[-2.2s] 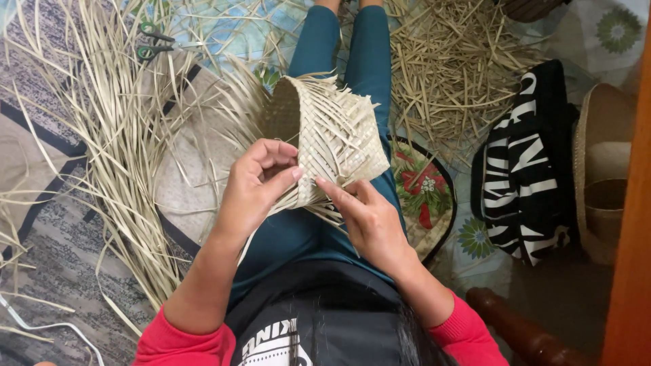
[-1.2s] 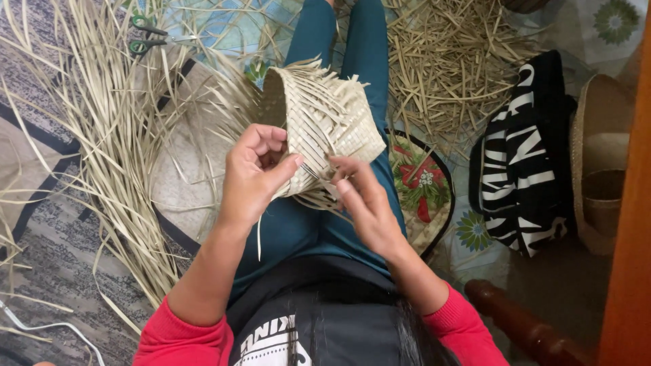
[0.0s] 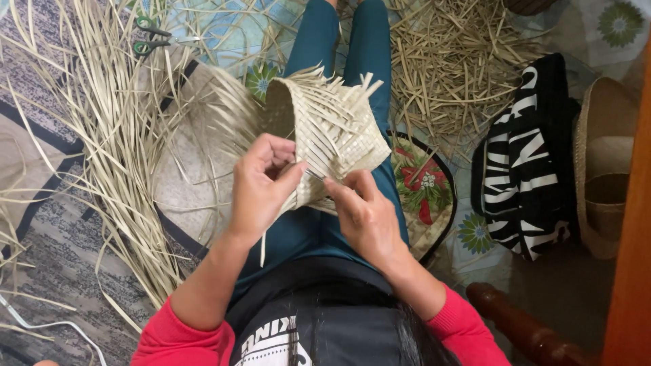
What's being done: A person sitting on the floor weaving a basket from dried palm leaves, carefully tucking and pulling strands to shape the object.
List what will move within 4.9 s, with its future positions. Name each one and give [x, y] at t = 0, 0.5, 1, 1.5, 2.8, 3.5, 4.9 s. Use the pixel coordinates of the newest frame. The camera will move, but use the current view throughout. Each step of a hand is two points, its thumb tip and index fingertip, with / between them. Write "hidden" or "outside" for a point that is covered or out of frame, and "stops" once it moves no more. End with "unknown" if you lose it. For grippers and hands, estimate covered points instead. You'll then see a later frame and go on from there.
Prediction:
partly woven palm-leaf basket: [325, 135] [324, 137] [324, 139] [321, 140] [322, 137] [337, 141] [368, 140]
small white-handled weaving tool: [317, 176] [317, 176] [316, 177] hidden [335, 190] hidden hidden
left hand: [308, 168]/[297, 152] [302, 165]/[289, 155] [297, 166]/[291, 154] [305, 184]/[292, 165] [293, 156]/[288, 149] [318, 150]/[320, 152] [316, 183]/[319, 185]
right hand: [333, 190]/[324, 182] [331, 185]/[321, 182] [327, 189]/[319, 182] [329, 188]/[317, 187] [406, 162]/[398, 152] [357, 191]/[336, 171] [403, 185]/[378, 160]

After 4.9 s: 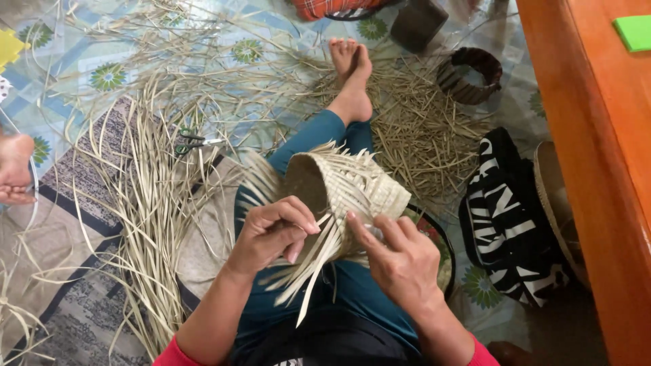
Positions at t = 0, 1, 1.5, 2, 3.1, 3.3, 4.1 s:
partly woven palm-leaf basket: [341, 198] [327, 209] stops
right hand: [374, 234]/[350, 213] [328, 242]/[314, 229] stops

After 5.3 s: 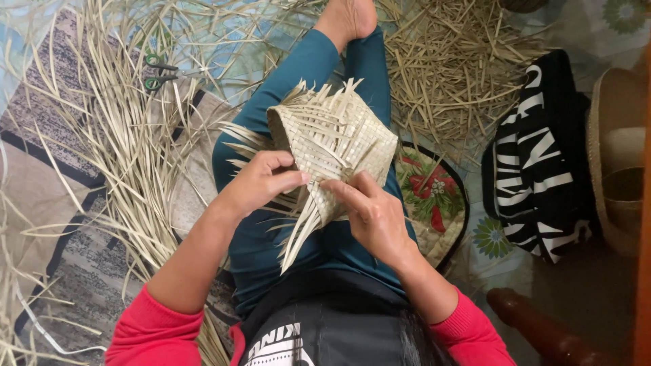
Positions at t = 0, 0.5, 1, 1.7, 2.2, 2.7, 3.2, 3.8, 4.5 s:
small white-handled weaving tool: hidden [366, 195] [339, 220] [392, 189] [351, 210] hidden hidden hidden [351, 193]
left hand: [310, 177]/[293, 186] [288, 155]/[281, 159] [300, 162]/[298, 171] [305, 175]/[295, 190] [304, 166]/[300, 183] [305, 164]/[302, 181] [315, 173]/[307, 164] [314, 181]/[304, 166] [308, 179]/[302, 172]
right hand: [344, 193]/[321, 183] [369, 200]/[332, 182] [338, 197]/[330, 189] [341, 193]/[330, 186] [369, 193]/[355, 189] [361, 195]/[335, 188] [356, 194]/[332, 185] [343, 192]/[327, 188] [338, 188]/[322, 181]

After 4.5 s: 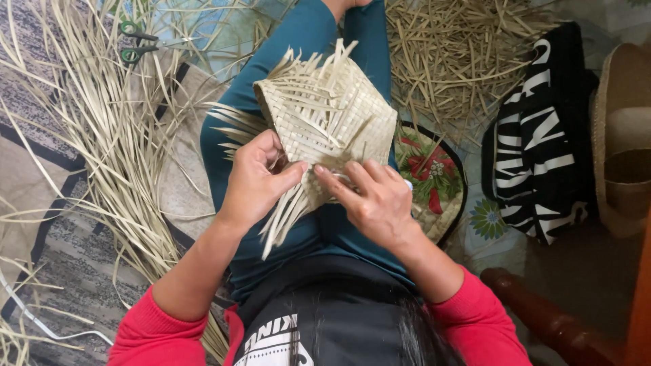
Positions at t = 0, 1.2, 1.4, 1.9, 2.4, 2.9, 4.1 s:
small white-handled weaving tool: [351, 183] hidden hidden hidden hidden [327, 171] hidden
left hand: [305, 167]/[298, 159] [308, 174]/[301, 164] [306, 173]/[298, 165] [290, 159]/[289, 175] [289, 148]/[294, 168] [231, 147]/[241, 144] [314, 196]/[320, 192]
right hand: [337, 177]/[320, 170] [342, 175]/[316, 168] [337, 175]/[313, 169] [334, 169]/[311, 166] [325, 172]/[317, 169] [334, 174]/[333, 171] [338, 173]/[315, 158]

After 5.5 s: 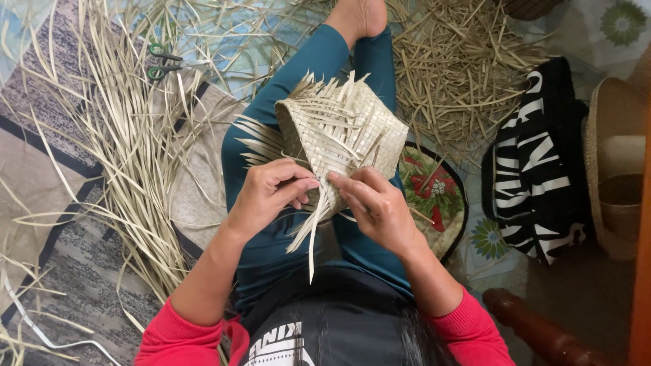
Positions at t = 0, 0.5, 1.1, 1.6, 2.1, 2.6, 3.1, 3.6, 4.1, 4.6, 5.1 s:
small white-handled weaving tool: hidden hidden hidden [387, 182] [370, 198] [366, 196] [361, 193] [354, 191] [349, 192] stops
left hand: [313, 181]/[315, 187] [319, 167]/[311, 181] [314, 186]/[305, 178] [321, 184]/[310, 179] [297, 170]/[295, 167] [319, 168]/[314, 168] [313, 180]/[306, 169] [314, 186]/[306, 176] [309, 184]/[301, 174] [319, 184]/[317, 165] [316, 186]/[304, 166]
right hand: [342, 190]/[329, 176] [343, 187]/[324, 178] [347, 192]/[331, 186] [357, 198]/[326, 186] [376, 204]/[345, 188] [377, 202]/[352, 190] [358, 196]/[328, 182] [347, 193]/[326, 183] [339, 194]/[323, 182] stops

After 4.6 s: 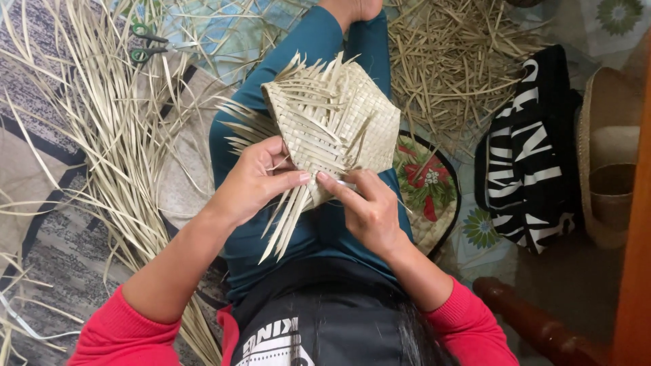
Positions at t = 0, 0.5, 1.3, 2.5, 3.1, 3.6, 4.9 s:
partly woven palm-leaf basket: [332, 125] [332, 125] [334, 125] [353, 128] [355, 138] [341, 149] [339, 135]
left hand: [315, 176]/[313, 156] [311, 178]/[299, 157] [303, 180]/[297, 174] [322, 185]/[325, 162] [335, 156]/[324, 172] [355, 159]/[368, 162] [308, 206]/[313, 208]
right hand: [341, 183]/[317, 176] [339, 188]/[316, 172] [340, 177]/[313, 171] [350, 178]/[334, 173] [367, 180]/[354, 173] [400, 177]/[406, 156] [345, 183]/[327, 169]

